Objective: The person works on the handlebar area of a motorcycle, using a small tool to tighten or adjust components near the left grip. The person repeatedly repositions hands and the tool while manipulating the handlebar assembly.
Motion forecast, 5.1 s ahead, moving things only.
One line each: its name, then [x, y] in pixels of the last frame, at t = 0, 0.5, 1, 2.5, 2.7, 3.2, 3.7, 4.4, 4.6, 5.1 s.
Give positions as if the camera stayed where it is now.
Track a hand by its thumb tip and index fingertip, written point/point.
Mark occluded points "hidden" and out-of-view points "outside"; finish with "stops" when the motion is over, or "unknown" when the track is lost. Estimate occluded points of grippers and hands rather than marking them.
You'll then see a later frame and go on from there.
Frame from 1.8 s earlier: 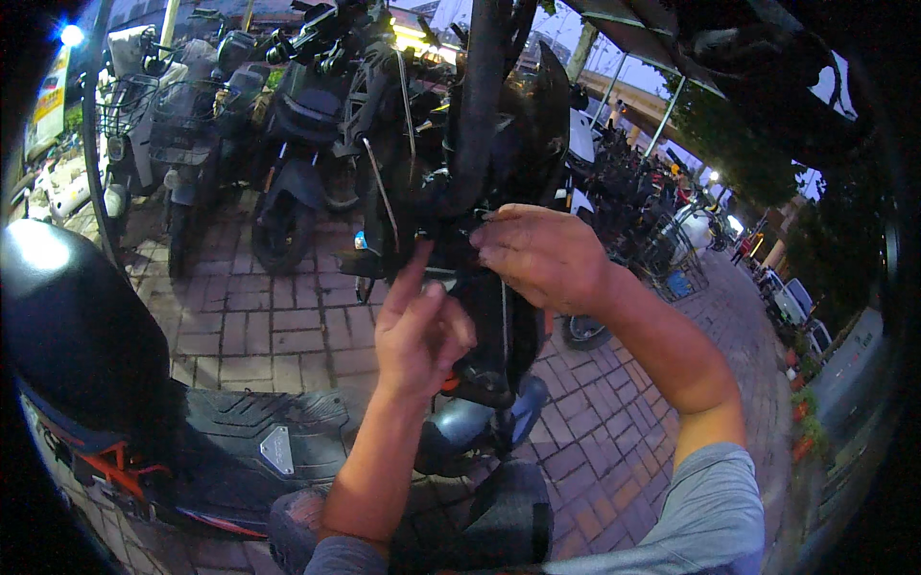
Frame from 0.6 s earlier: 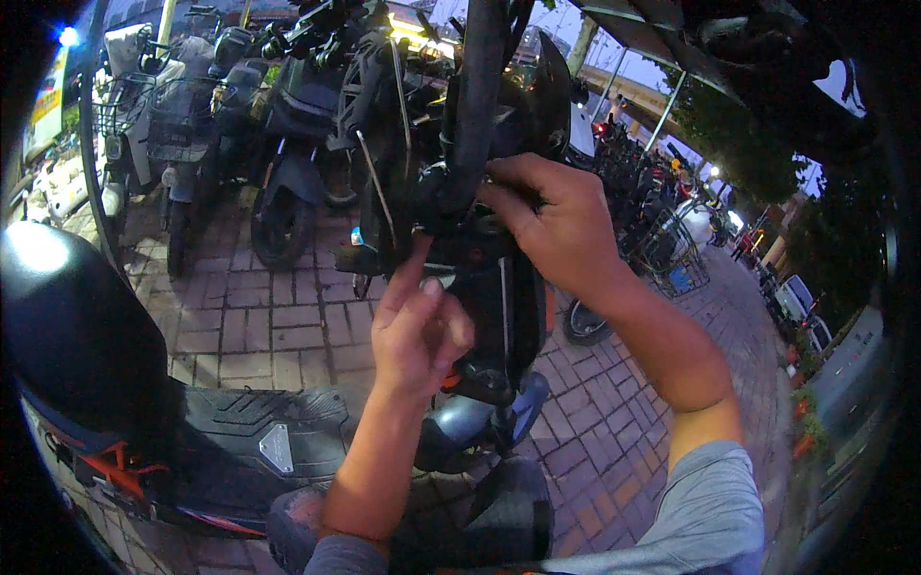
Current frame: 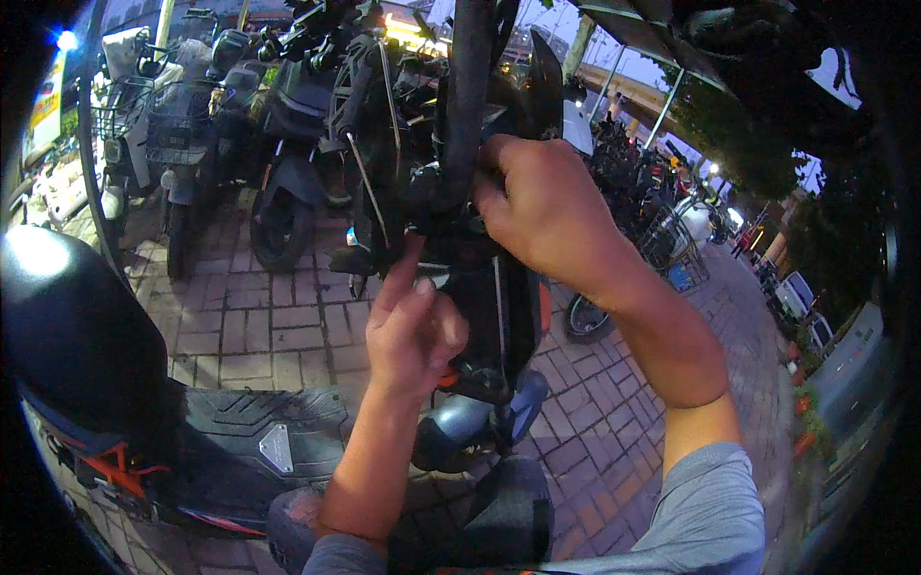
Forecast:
small silver L-shaped hex key: [466, 206] [462, 208] [462, 209] [467, 231] stops
right hand: [480, 184]/[491, 181] [478, 177]/[483, 176] [484, 177]/[488, 174] [493, 253]/[494, 242] [487, 265]/[489, 259] [482, 250]/[487, 231] [485, 248]/[486, 232] [484, 265]/[484, 250] [489, 259]/[487, 246] [491, 254]/[495, 238]

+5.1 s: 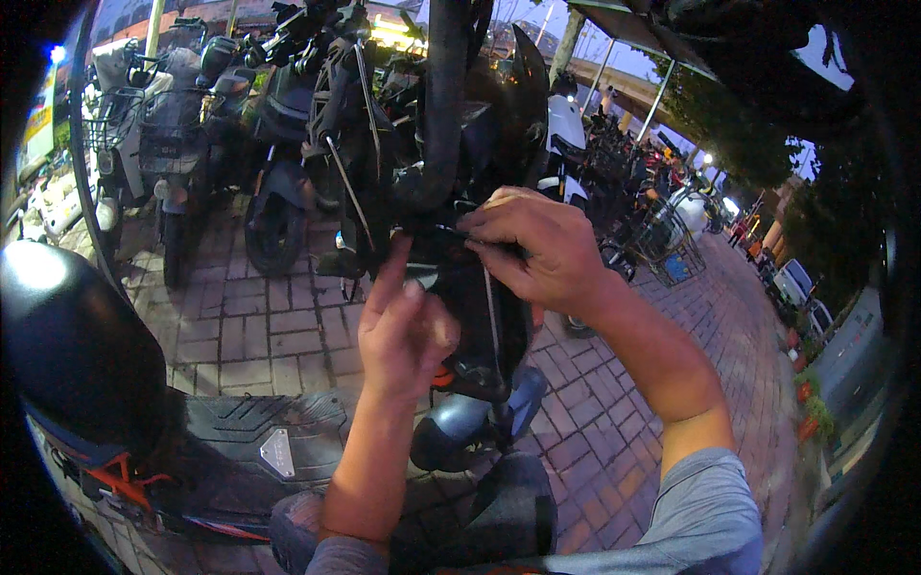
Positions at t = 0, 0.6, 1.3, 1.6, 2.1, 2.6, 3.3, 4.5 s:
small silver L-shaped hex key: [450, 230] [449, 231] [454, 197] [445, 207] [452, 205] [454, 198] [457, 205] hidden
left hand: [402, 282]/[404, 233] [402, 284]/[404, 233] [401, 284]/[403, 234] [402, 283]/[404, 232] [401, 282]/[405, 234] [398, 283]/[404, 234] [394, 282]/[403, 234] [361, 282]/[365, 240]
right hand: [478, 251]/[480, 236] [475, 255]/[472, 237] [466, 197]/[465, 181] [458, 177]/[459, 165] [461, 175]/[474, 175] [463, 176]/[476, 175] [478, 209]/[481, 195] [427, 181]/[434, 181]

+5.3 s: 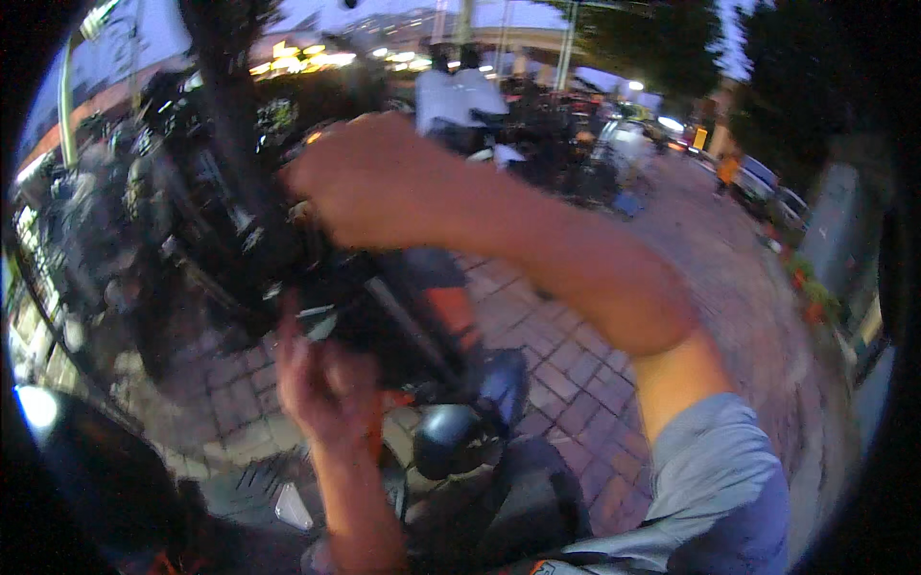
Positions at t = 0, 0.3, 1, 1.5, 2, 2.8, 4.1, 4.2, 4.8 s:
small silver L-shaped hex key: hidden [310, 197] [323, 272] [313, 268] [304, 265] [310, 237] [323, 267] [322, 268] [311, 234]
right hand: [327, 214]/[321, 202] [352, 209]/[344, 200] [354, 286]/[353, 275] [354, 300]/[354, 289] [325, 276]/[324, 260] [307, 215]/[308, 195] [353, 275]/[342, 263] [354, 284]/[344, 270] [309, 206]/[313, 188]

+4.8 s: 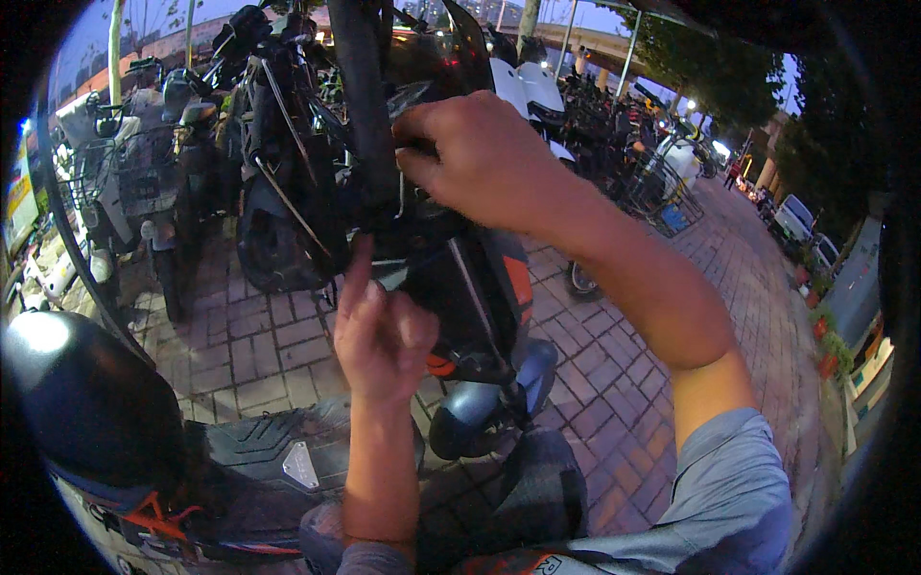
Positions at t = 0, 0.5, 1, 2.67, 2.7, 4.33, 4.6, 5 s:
small silver L-shaped hex key: [401, 190] [410, 180] [431, 191] [402, 190] [401, 191] [408, 215] stops
right hand: [407, 163]/[409, 148] [431, 161]/[413, 147] [459, 202]/[447, 185] [409, 159]/[416, 151] [410, 160]/[418, 152] [434, 225]/[430, 207] [441, 246]/[430, 237] [439, 255]/[429, 246]

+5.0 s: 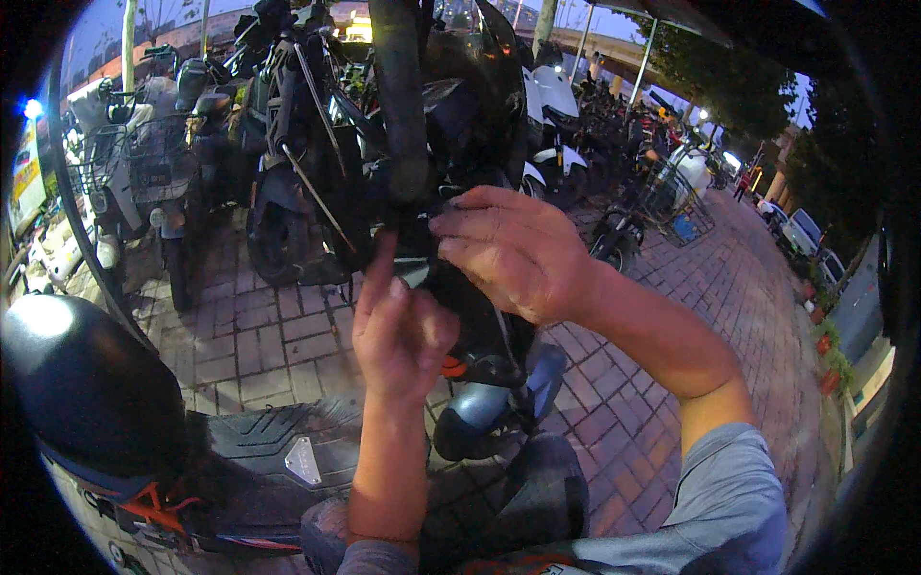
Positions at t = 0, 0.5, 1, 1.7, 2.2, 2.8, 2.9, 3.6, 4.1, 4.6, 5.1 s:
small silver L-shaped hex key: [426, 217] [429, 218] [430, 212] [430, 189] [428, 191] [439, 184] [441, 183] [455, 173] [412, 157] [433, 174] [437, 172]
left hand: [386, 285]/[388, 229] [384, 283]/[387, 229] [386, 283]/[389, 229] [384, 282]/[388, 229] [383, 281]/[389, 230] [409, 284]/[407, 236] [407, 282]/[408, 235] [420, 271]/[411, 231] [390, 218]/[400, 239] [361, 225]/[383, 252] [322, 297]/[329, 299]
right hand: [460, 255]/[452, 245] [461, 235]/[455, 224] [460, 219]/[454, 200] [435, 160]/[432, 142] [447, 166]/[446, 150] [451, 172]/[451, 159] [451, 171]/[454, 156] [450, 172]/[447, 149] [452, 159]/[430, 141] [454, 199]/[463, 184] [455, 214]/[460, 204]

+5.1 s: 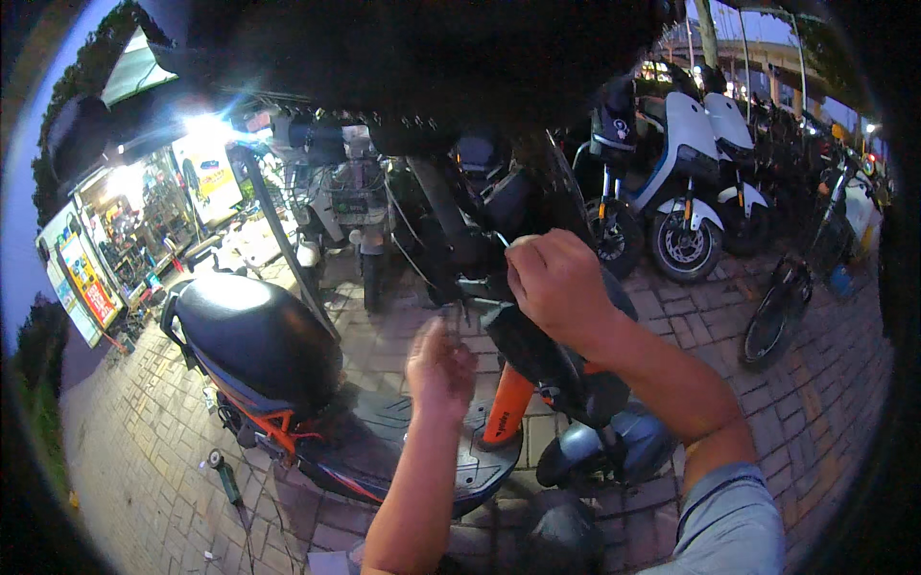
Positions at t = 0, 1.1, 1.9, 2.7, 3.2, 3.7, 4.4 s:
small silver L-shaped hex key: [502, 240] [508, 219] hidden [504, 228] [496, 238] [492, 236] [497, 249]
left hand: [433, 316]/[440, 318] [449, 220]/[413, 159] [435, 223]/[403, 163] [450, 248]/[416, 202] [461, 259]/[447, 224] stops
right hand: [518, 271]/[519, 264] [509, 232]/[517, 215] [497, 204]/[501, 193] [533, 221]/[537, 212] [520, 247]/[524, 236] [510, 260]/[507, 245] [510, 289]/[501, 270]

